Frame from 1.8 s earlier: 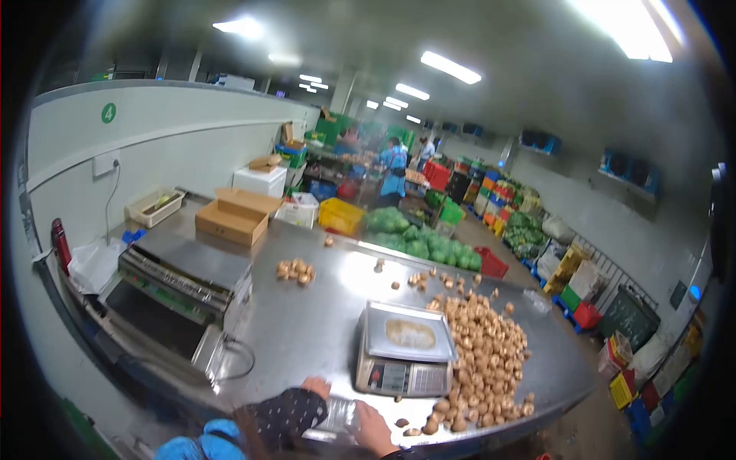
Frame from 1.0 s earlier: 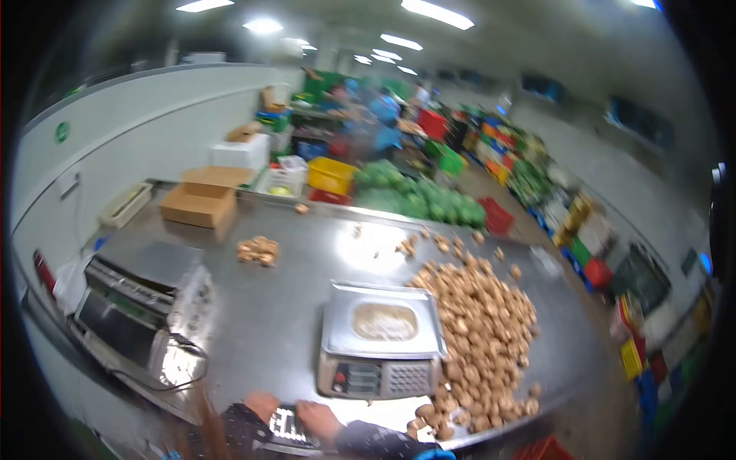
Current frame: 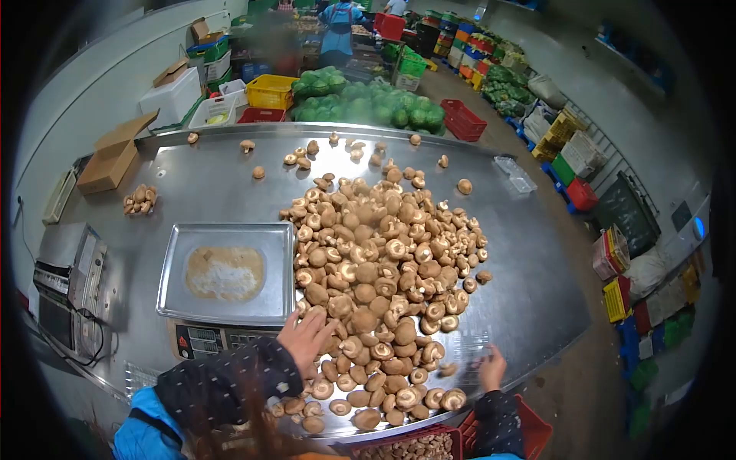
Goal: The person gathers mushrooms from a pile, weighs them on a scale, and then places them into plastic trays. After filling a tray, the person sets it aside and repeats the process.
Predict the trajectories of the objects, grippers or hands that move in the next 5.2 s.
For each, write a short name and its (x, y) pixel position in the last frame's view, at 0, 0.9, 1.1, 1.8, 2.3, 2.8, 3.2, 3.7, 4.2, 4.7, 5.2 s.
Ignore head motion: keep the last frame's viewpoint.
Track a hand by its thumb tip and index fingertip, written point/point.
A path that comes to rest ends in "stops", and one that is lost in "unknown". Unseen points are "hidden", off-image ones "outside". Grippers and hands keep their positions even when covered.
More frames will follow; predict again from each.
clear plastic tray: (469, 354) (420, 356) (418, 355) (310, 330) (215, 284) (200, 282) (196, 283) (196, 283) (200, 281) (203, 281) (217, 285)
bunch of brown mushrooms: hidden (400, 345) (408, 343) (305, 318) (209, 277) (192, 278) (193, 277) (193, 277) (197, 276) (198, 276) (214, 279)
left hand: (319, 371)/(334, 321) (381, 368)/(382, 324) (371, 366)/(378, 322) (264, 349)/(263, 267) (200, 303)/(185, 253) (193, 306)/(185, 281) (185, 332)/(189, 316) (182, 320)/(185, 323) (212, 243)/(220, 235) (176, 242)/(174, 227) (212, 281)/(208, 256)
right hand: (489, 358)/(489, 349) (422, 342)/(416, 338) (434, 342)/(427, 338) (332, 318)/(322, 312) (236, 260)/(221, 253) (186, 261)/(183, 248) (217, 259)/(216, 229) (255, 280)/(257, 265) (217, 287)/(209, 261) stops

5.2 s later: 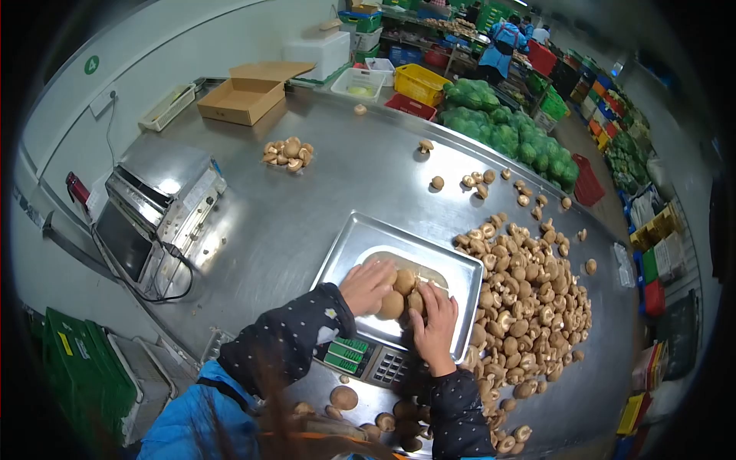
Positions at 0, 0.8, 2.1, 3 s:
left hand: (384, 292)/(390, 265) (373, 310)/(376, 254) (315, 380)/(314, 366) (412, 286)/(385, 259)
right hand: (413, 312)/(423, 287) (453, 327)/(464, 307) (308, 413)/(308, 395) (424, 299)/(446, 270)

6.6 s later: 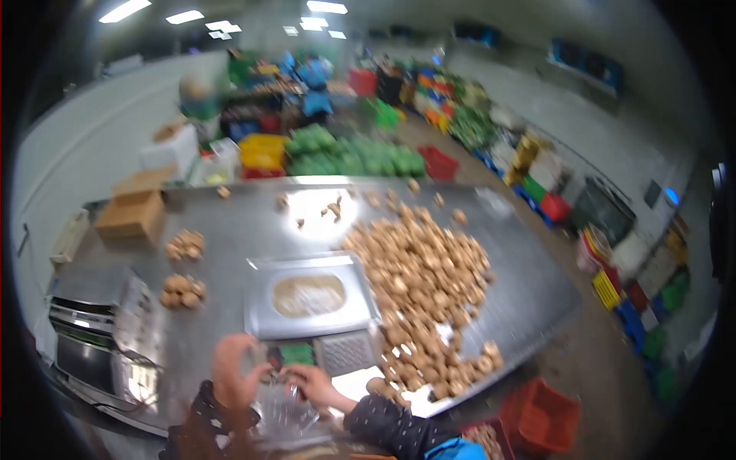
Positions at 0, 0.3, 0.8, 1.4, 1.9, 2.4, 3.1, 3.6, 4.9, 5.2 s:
clear plastic tray: (282, 405) (499, 342) hidden hidden (457, 328) (331, 306) (297, 301) (299, 304) (315, 300) (309, 308)
bunch of brown mushrooms: hidden hidden hidden hidden (462, 324) (330, 299) (295, 297) (293, 302) (311, 296) (307, 305)
left hand: (272, 376)/(263, 353) (386, 410)/(374, 374) unknown
right hand: (293, 380)/(284, 374) (510, 328)/(507, 322) unknown

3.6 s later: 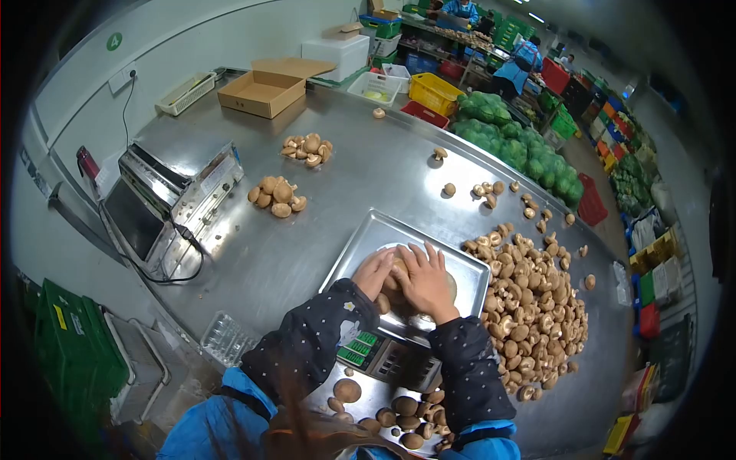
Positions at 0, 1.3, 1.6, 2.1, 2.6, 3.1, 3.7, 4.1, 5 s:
clear plastic tray: (399, 293) (420, 302) (407, 307) (414, 314) (399, 307) (399, 307) (415, 311) (420, 310) (267, 214)
bunch of brown mushrooms: (394, 286) (419, 295) (407, 301) (415, 308) (400, 301) (400, 301) (411, 306) (420, 306) (266, 212)
brown mushroom: hidden hidden hidden hidden (486, 363) (490, 352) (427, 317) hidden hidden
left hand: (388, 256)/(392, 249) (394, 320)/(414, 261) (398, 323)/(414, 275) (395, 325)/(413, 273) (311, 295)/(307, 272) (313, 289)/(319, 288) (411, 285)/(399, 257) (416, 310)/(391, 262) (262, 217)/(252, 190)
right hand: (397, 270)/(403, 250) (451, 291)/(456, 277) (423, 308)/(438, 291) (441, 309)/(456, 295) (480, 358)/(491, 358) (492, 360)/(496, 344) (422, 335)/(442, 307) (431, 320)/(444, 297) (274, 224)/(287, 213)

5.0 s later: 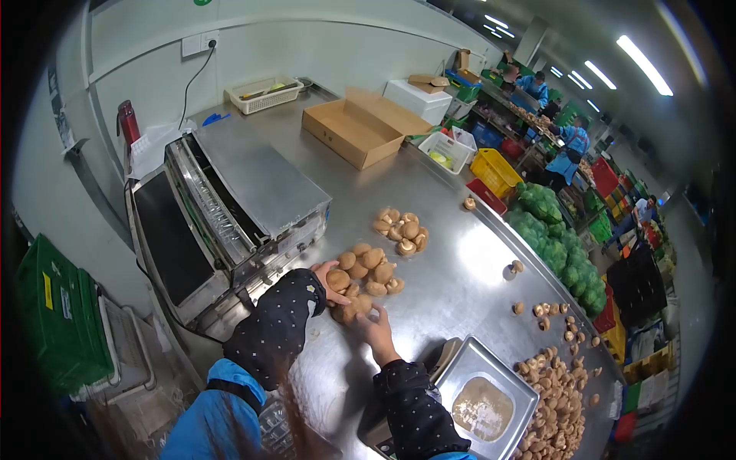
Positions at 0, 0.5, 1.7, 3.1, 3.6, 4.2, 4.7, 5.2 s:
left hand: (345, 305)/(333, 261) (310, 449)/(325, 435) (294, 421)/(290, 418) outside outside outside outside outside/(523, 449)
right hand: (357, 316)/(370, 304) (321, 443)/(318, 433) (301, 445)/(307, 437) outside outside outside outside outside

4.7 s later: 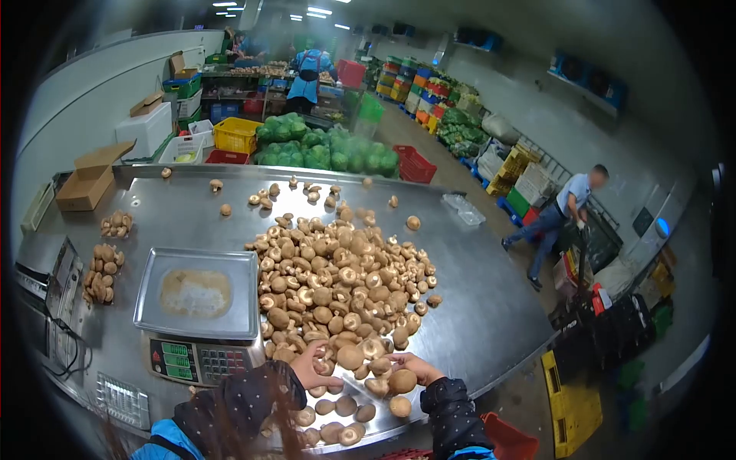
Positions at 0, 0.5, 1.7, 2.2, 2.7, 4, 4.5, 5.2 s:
clear plastic tray: (368, 370) (260, 343) (189, 315) (195, 316) (192, 314) (192, 314) (198, 313) (226, 316)
bunch of brown mushrooms: (363, 361) (260, 336) (188, 309) (196, 311) (194, 310) (194, 310) (198, 309) (225, 311)
brown mushroom: hidden hidden hidden hidden hidden (275, 395) (200, 292) hidden
left hand: (340, 384)/(323, 343) (232, 347)/(221, 298) (162, 318)/(150, 292) (192, 330)/(167, 284) (197, 412)/(197, 396) (125, 333)/(133, 335) (169, 291)/(159, 277) (189, 304)/(170, 289)
right hand: (389, 374)/(376, 362) (255, 326)/(246, 321) (209, 298)/(207, 280) (199, 297)/(204, 286) (218, 417)/(218, 404) (275, 403)/(271, 388) (200, 303)/(202, 280) (233, 306)/(237, 295)

